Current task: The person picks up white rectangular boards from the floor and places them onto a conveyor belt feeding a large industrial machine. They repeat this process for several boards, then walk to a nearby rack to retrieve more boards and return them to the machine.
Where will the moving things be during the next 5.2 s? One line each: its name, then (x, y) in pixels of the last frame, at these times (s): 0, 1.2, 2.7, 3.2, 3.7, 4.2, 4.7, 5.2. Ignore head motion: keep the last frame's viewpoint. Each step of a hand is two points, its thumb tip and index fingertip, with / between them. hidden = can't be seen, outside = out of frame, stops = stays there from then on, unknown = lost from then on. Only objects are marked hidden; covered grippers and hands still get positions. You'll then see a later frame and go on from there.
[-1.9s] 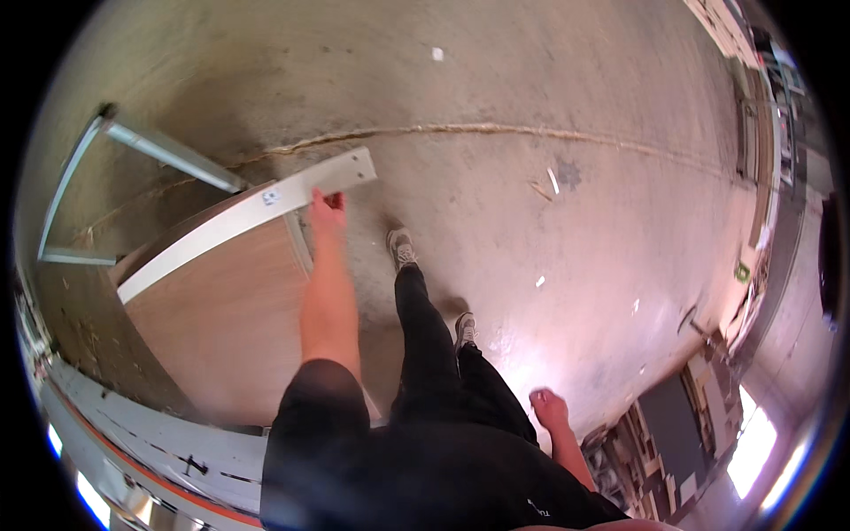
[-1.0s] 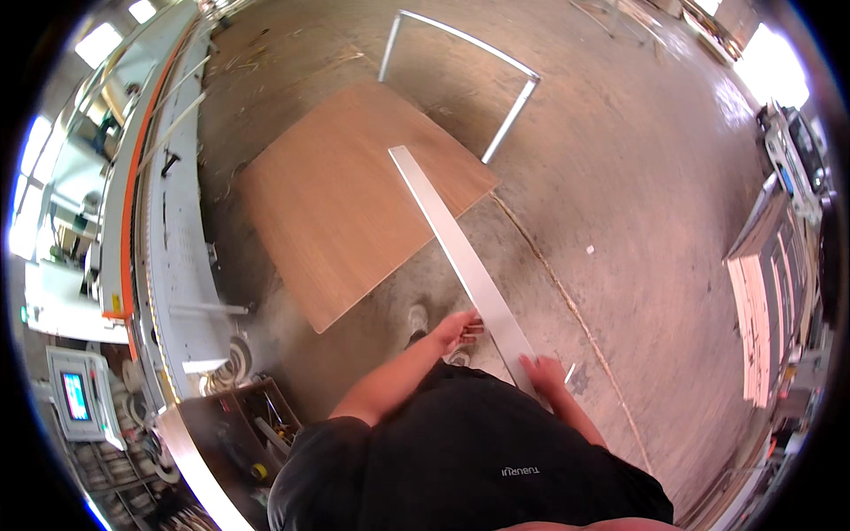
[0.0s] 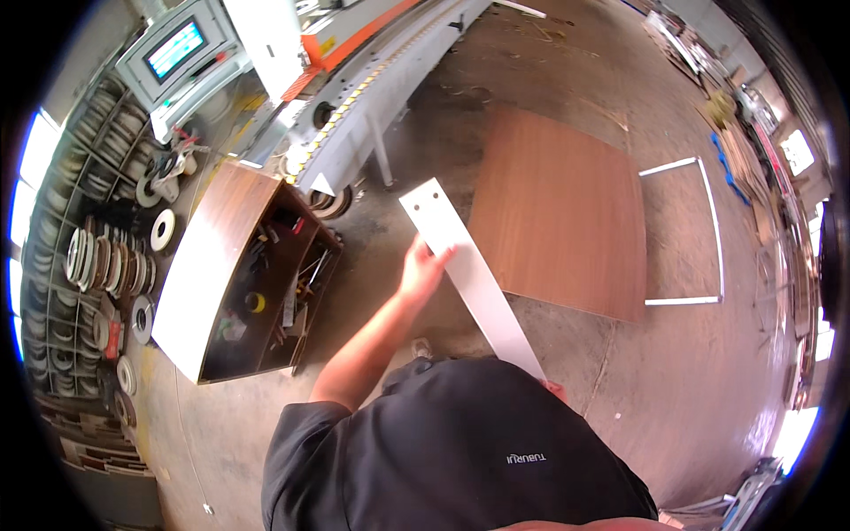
long narrow white board: (491, 312) (362, 157) (371, 107) (389, 93) (431, 71) (469, 19) stops
left hand: (452, 246)/(442, 228) (295, 145)/(295, 151) (335, 107)/(319, 116) (350, 91)/(335, 98) (361, 108)/(360, 102) (360, 124)/(358, 114) (377, 163)/(379, 154) (467, 304)/(464, 301)
right hand: (540, 381)/(537, 391) (447, 192)/(468, 209) (431, 130)/(448, 143) (439, 111)/(457, 125) (431, 87)/(437, 81) (444, 236)/(435, 248) (442, 326)/(431, 323) (463, 409)/(461, 411)

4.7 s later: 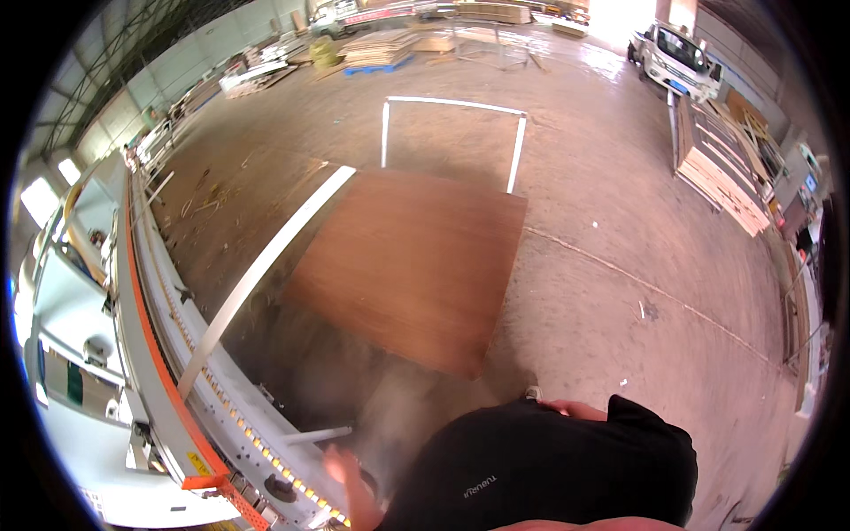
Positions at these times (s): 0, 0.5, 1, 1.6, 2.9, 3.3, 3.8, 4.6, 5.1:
flat cart with brown wooden deck and metal handle: (414, 263) (414, 263) (414, 263) (414, 263) (451, 109) (435, 96) (405, 99) (370, 75) (351, 68)
left hand: (348, 447)/(336, 443) (514, 379)/(508, 382) (522, 298)/(514, 303) (548, 168)/(545, 172) (485, 110)/(479, 115) (460, 102)/(461, 109) (442, 102)/(444, 106) (394, 81)/(391, 85) (366, 72)/(365, 76)
right hand: (531, 403)/(523, 411) (598, 380)/(596, 381) (621, 322)/(621, 331) (613, 255)/(614, 260) (526, 108)/(528, 113) (497, 86)/(499, 88) (476, 81)/(476, 84) (419, 63)/(421, 65) (405, 58)/(407, 60)

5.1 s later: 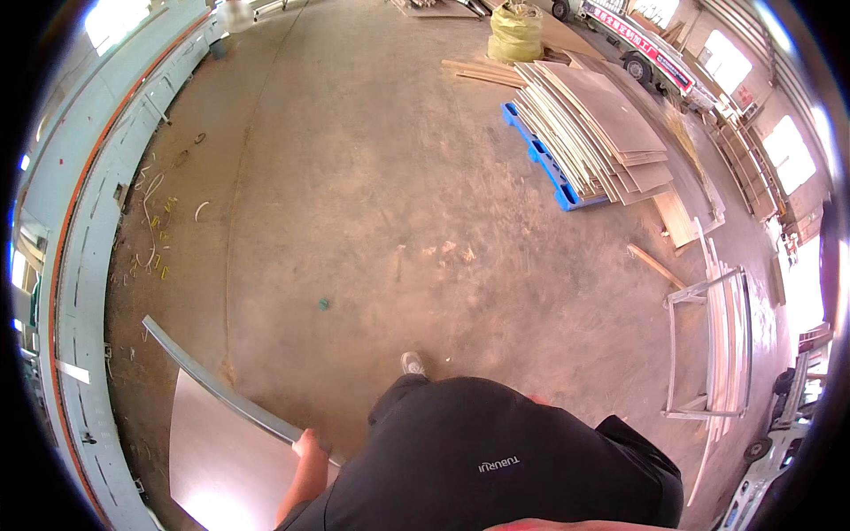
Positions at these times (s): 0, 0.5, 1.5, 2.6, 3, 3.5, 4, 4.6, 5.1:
flat cart with brown wooden deck and metal handle: (232, 458) (235, 342) (253, 147) (289, 49) (296, 32) (310, 20) (307, 13) (318, 0) outside
left hand: (314, 428)/(311, 429) (307, 303)/(301, 309) (312, 154)/(311, 161) (325, 53)/(321, 60) (327, 37)/(319, 42) (332, 24)/(325, 29) (331, 16)/(324, 22) (331, 2)/(324, 4) outside
right hand: (515, 405)/(516, 402) (504, 299)/(502, 293) (449, 118)/(449, 123) (413, 40)/(414, 43) (402, 35)/(402, 38) (394, 6)/(394, 8) (395, 3)/(395, 5) outside outside

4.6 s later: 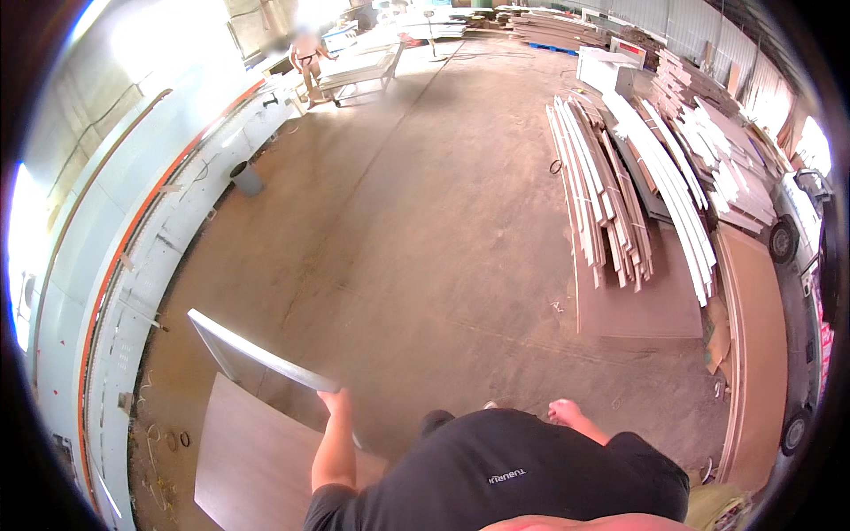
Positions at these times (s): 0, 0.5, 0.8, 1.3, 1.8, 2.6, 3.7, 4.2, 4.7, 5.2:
flat cart with brown wooden deck and metal handle: (266, 465) (289, 356) (333, 254) (333, 254) (333, 254) (333, 254) (333, 254) hidden hidden hidden
left hand: (343, 387)/(323, 384) (382, 286)/(357, 284) (404, 259)/(401, 259) (450, 335)/(450, 336) (436, 327)/(435, 329) (426, 348)/(425, 348) (476, 384)/(477, 384) (463, 454)/(462, 453) outside outside
right hand: (549, 404)/(547, 409) (542, 331)/(542, 333) (544, 309)/(543, 309) (499, 217)/(500, 221) (468, 229)/(471, 232) (466, 237)/(469, 241) (351, 302)/(354, 302) (324, 420)/(325, 423) (304, 499)/(305, 495) outside

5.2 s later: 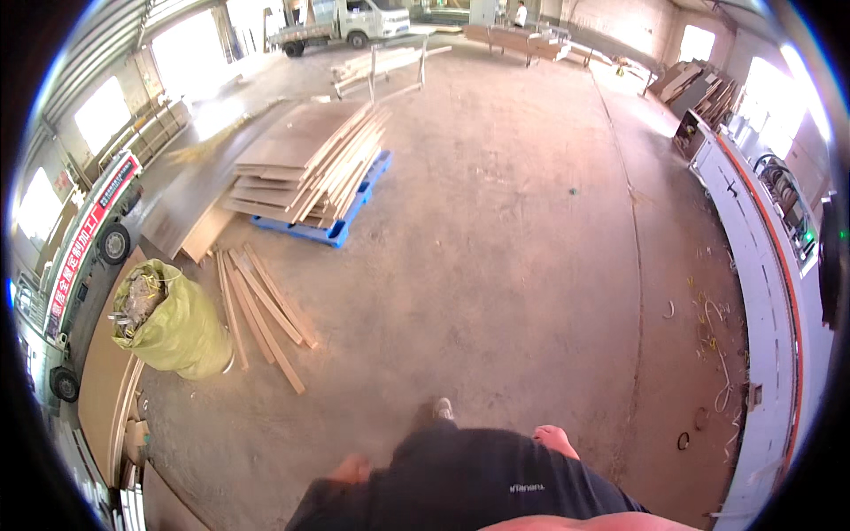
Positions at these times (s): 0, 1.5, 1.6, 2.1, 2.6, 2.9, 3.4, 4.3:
left hand: (369, 463)/(367, 463) (466, 143)/(465, 147) (468, 132)/(467, 136) (461, 126)/(460, 131) (441, 101)/(440, 104) (441, 78)/(441, 81) (411, 62)/(407, 64) (388, 51)/(386, 51)
right hand: (537, 434)/(535, 436) (539, 174)/(539, 177) (537, 180)/(537, 182) (526, 113)/(526, 117) (499, 104)/(501, 108) (492, 103)/(492, 106) (473, 66)/(474, 69) (452, 52)/(453, 54)

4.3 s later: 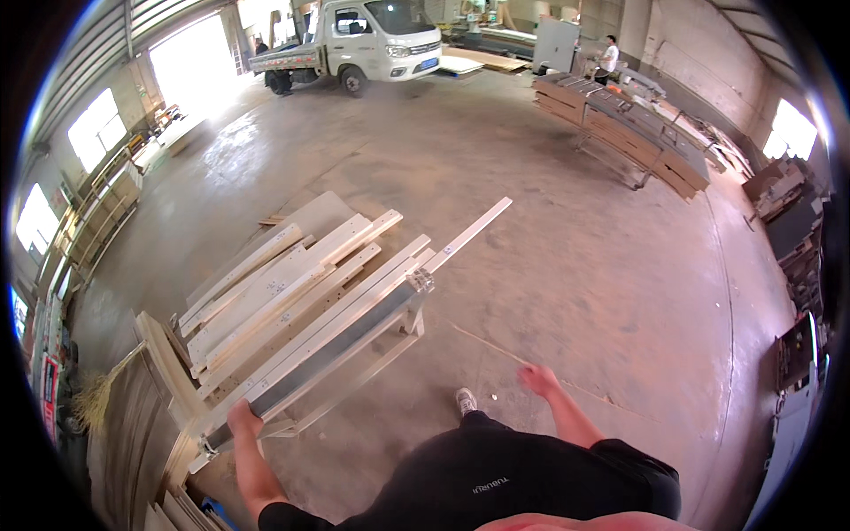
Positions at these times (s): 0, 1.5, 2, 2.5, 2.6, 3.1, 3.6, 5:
metal-handled cart loaded with white boards: (303, 308) (341, 378) (365, 418) (364, 417) (357, 421) (363, 412) (382, 426) (466, 487)
left hand: (254, 416)/(250, 411) (396, 510)/(385, 507) outside outside outside outside outside (654, 527)/(655, 529)
right hand: (519, 375)/(520, 373) (461, 362)/(477, 358) (525, 395)/(531, 385) (529, 382)/(526, 374) (528, 384)/(525, 376) (511, 397)/(515, 392) (563, 395)/(561, 390) (672, 375)/(665, 370)

